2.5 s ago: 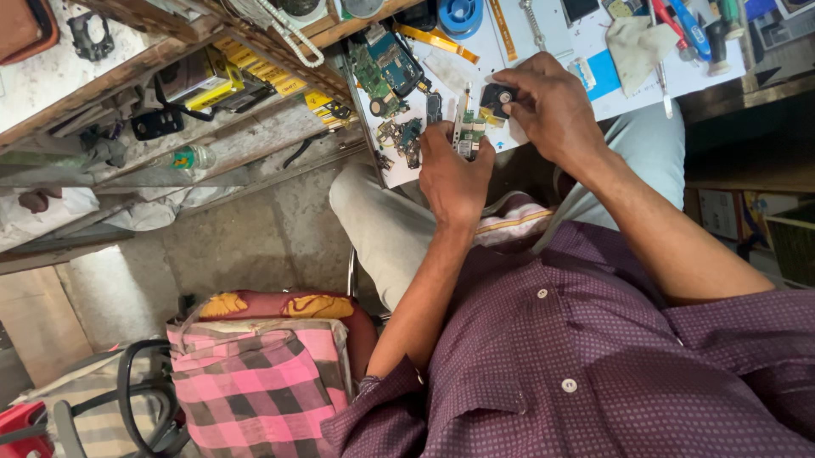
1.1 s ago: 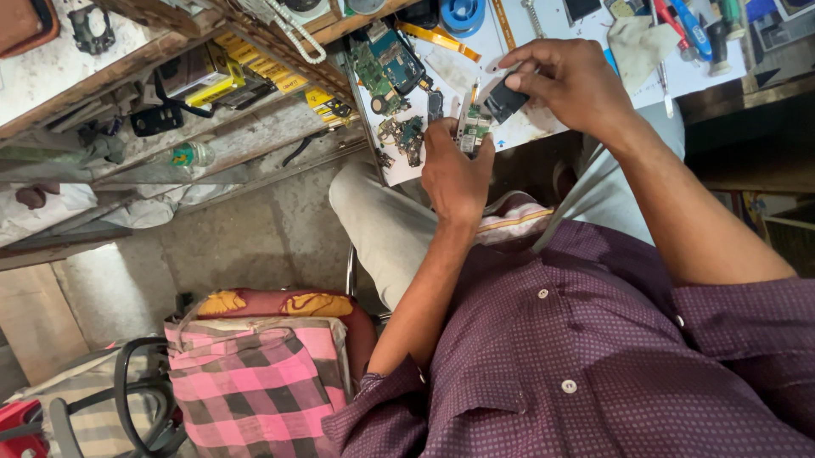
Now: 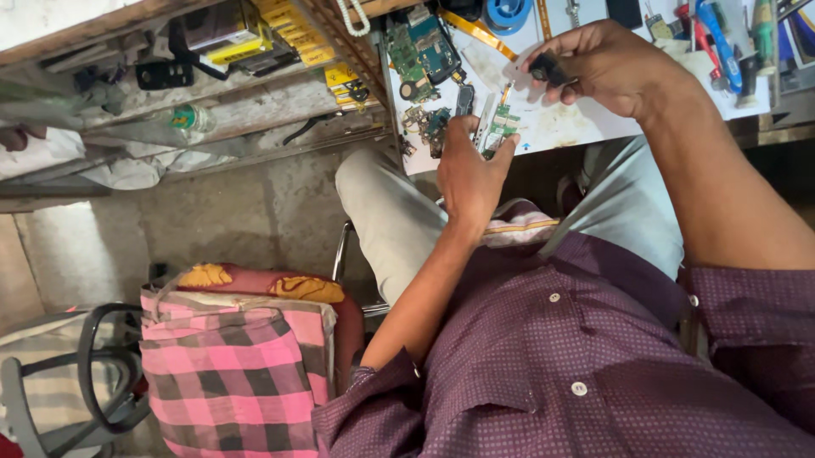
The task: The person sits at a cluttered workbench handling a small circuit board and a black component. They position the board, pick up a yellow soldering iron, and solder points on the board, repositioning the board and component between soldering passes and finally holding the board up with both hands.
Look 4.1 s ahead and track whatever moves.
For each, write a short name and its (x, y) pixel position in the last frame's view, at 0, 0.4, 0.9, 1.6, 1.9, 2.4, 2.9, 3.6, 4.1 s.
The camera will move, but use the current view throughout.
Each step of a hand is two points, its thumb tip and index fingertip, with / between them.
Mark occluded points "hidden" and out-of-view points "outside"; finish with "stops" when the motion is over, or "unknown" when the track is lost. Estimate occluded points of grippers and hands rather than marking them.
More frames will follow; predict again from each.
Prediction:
black plastic speaker component: (550, 70) (544, 79) (535, 93) (529, 85) (532, 84) (547, 83) (556, 83) (574, 79) (565, 84)
metal tweezers: (485, 121) (483, 112) (500, 88) (495, 65) (499, 65) (488, 78) (498, 101) stops
left hand: (513, 138)/(474, 123) (507, 122)/(494, 117) (519, 95)/(515, 82) (514, 77)/(509, 63) (518, 80)/(514, 67) (511, 102)/(490, 88) (520, 130)/(487, 110) (519, 126)/(506, 120) (524, 109)/(505, 105)
right hand: (545, 72)/(524, 67) (541, 80)/(524, 80) (525, 85)/(514, 88) (563, 65)/(561, 49) (551, 100)/(563, 62) (557, 99)/(581, 69) (565, 95)/(581, 79) (582, 93)/(597, 67) (571, 98)/(581, 77)

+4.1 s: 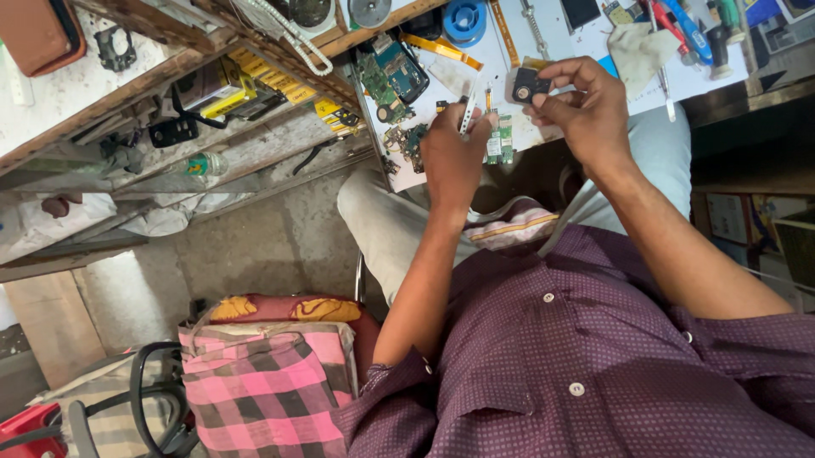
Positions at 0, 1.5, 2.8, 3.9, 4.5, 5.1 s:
black plastic speaker component: (528, 85) (509, 99) (507, 93) (514, 75) (509, 77) (512, 85)
metal tweezers: (469, 111) (483, 100) (479, 100) (447, 90) (439, 85) (491, 119)
left hand: (491, 116)/(474, 114) (500, 110)/(494, 102) (494, 108)/(489, 105) (458, 100)/(466, 100) (437, 95)/(453, 87) (516, 142)/(478, 121)
right hand: (537, 97)/(543, 76) (524, 102)/(517, 90) (530, 95)/(525, 84) (531, 85)/(518, 56) (528, 81)/(522, 58) (525, 96)/(528, 75)

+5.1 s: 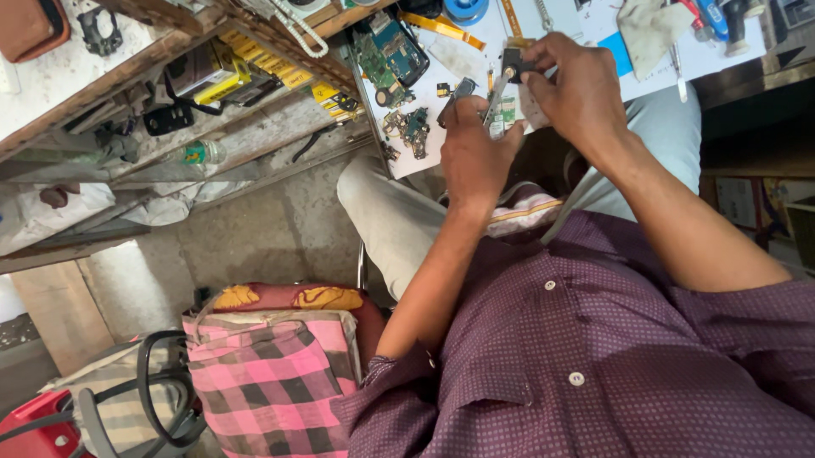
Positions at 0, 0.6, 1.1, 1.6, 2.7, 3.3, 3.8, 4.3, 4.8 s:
black plastic speaker component: (516, 65) (512, 71) (505, 80) (495, 96) (495, 98) (502, 96) (505, 92) (501, 92) (497, 89)
small green circuit board: (503, 114) (483, 119) (462, 116) (469, 123) (469, 124) (471, 122) (495, 112) (494, 115) (489, 121)
metal tweezers: (494, 102) (473, 111) (452, 111) (457, 114) (459, 114) (460, 114) (487, 105) (483, 112) (462, 110)
left hand: (519, 125)/(480, 104) (491, 130)/(454, 107) (472, 128)/(432, 110) (480, 130)/(439, 113) (481, 128)/(440, 113) (481, 133)/(441, 116) (506, 119)/(465, 102) (500, 127)/(457, 102) (474, 119)/(448, 107)
right hand: (530, 76)/(533, 54) (534, 88)/(523, 67) (523, 97)/(499, 56) (508, 115)/(511, 85) (525, 119)/(504, 107) (513, 118)/(512, 101) (521, 99)/(525, 74) (516, 99)/(508, 83) (519, 101)/(503, 89)

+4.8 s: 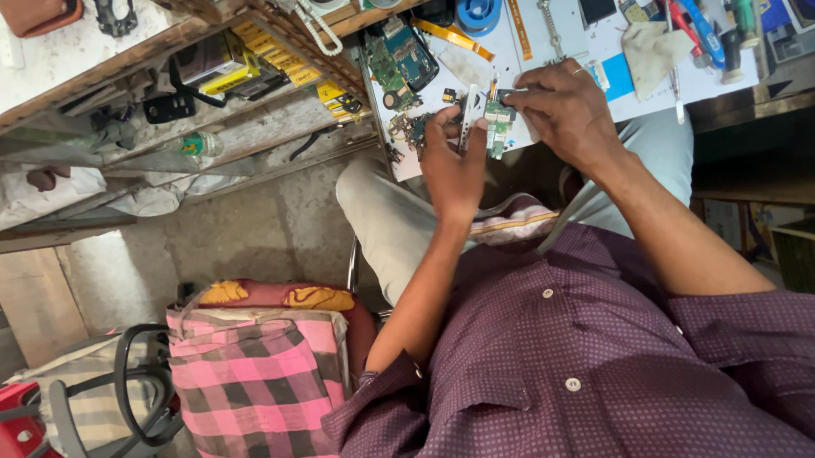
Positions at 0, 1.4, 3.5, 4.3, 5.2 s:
metal tweezers: (469, 117) (452, 95) (410, 105) (438, 54) (478, 41)
left hand: (480, 127)/(455, 113) (452, 118)/(463, 108) (414, 101)/(414, 96) (452, 49)/(453, 57) (491, 42)/(486, 36)
right hand: (525, 112)/(510, 99) (531, 106)/(518, 92) outside outside outside/(801, 156)

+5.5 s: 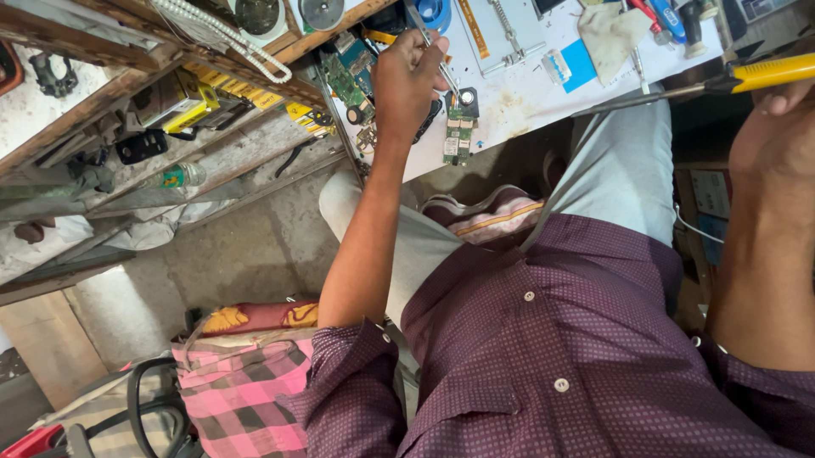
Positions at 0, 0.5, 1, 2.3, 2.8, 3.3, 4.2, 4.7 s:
metal tweezers: (430, 46) (429, 45) (413, 68) (410, 85) (408, 87) (413, 91) (416, 103) (414, 103)
yellow soldering iron: (758, 75) (741, 67) (641, 98) (570, 141) (560, 138) (579, 138) (571, 141) (564, 140)
left hand: (444, 43)/(439, 38) (443, 48)/(439, 43) (432, 68)/(433, 75) (423, 82)/(424, 81) (423, 84)/(423, 82) (425, 87)/(426, 86) (431, 98)/(424, 95) (428, 99)/(421, 97)
right hand: outside/(768, 123) outside/(779, 80) (658, 101)/(683, 91) (540, 139)/(570, 127) (530, 137)/(558, 126) (552, 140)/(578, 125) (540, 139)/(569, 128) (534, 137)/(560, 129)

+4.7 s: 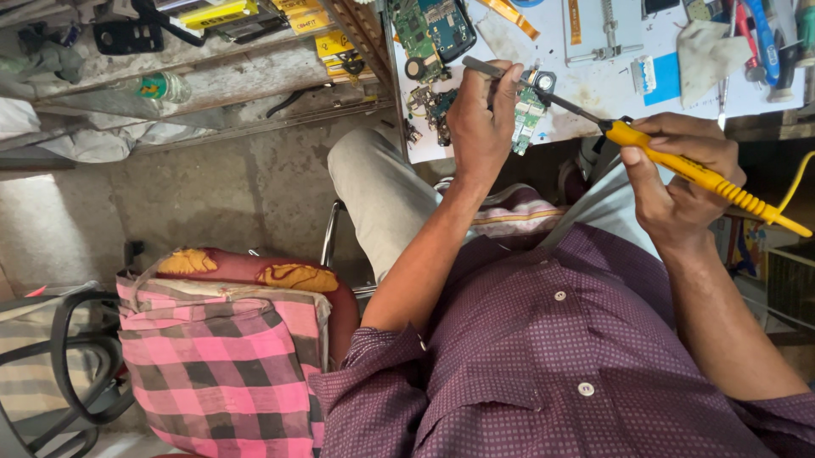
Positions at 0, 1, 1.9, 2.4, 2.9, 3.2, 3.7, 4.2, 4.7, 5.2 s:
metal tweezers: (497, 73) (497, 73) (496, 72) (492, 71) (490, 68) (481, 63) (469, 38) (540, 88) (542, 86) (539, 76)
yellow soldering iron: (661, 154) (653, 151) (658, 158) (664, 158) (714, 154) (685, 140) (688, 138) (652, 90) (639, 93) (625, 92)
left hand: (516, 72)/(506, 68) (516, 72)/(506, 68) (518, 72)/(505, 68) (513, 70)/(504, 69) (511, 68)/(504, 64) (503, 60)/(499, 60) (488, 54)/(492, 36) (537, 102)/(540, 77) (533, 95)/(539, 78) (542, 87)/(532, 79)
right hand: (625, 143)/(662, 141) (614, 141)/(650, 138) (620, 149)/(657, 142) (626, 147)/(664, 141) (682, 140)/(721, 136) (659, 151)/(674, 142) (658, 149)/(661, 141) (615, 119)/(621, 106) (605, 129)/(619, 116) (593, 129)/(600, 115)

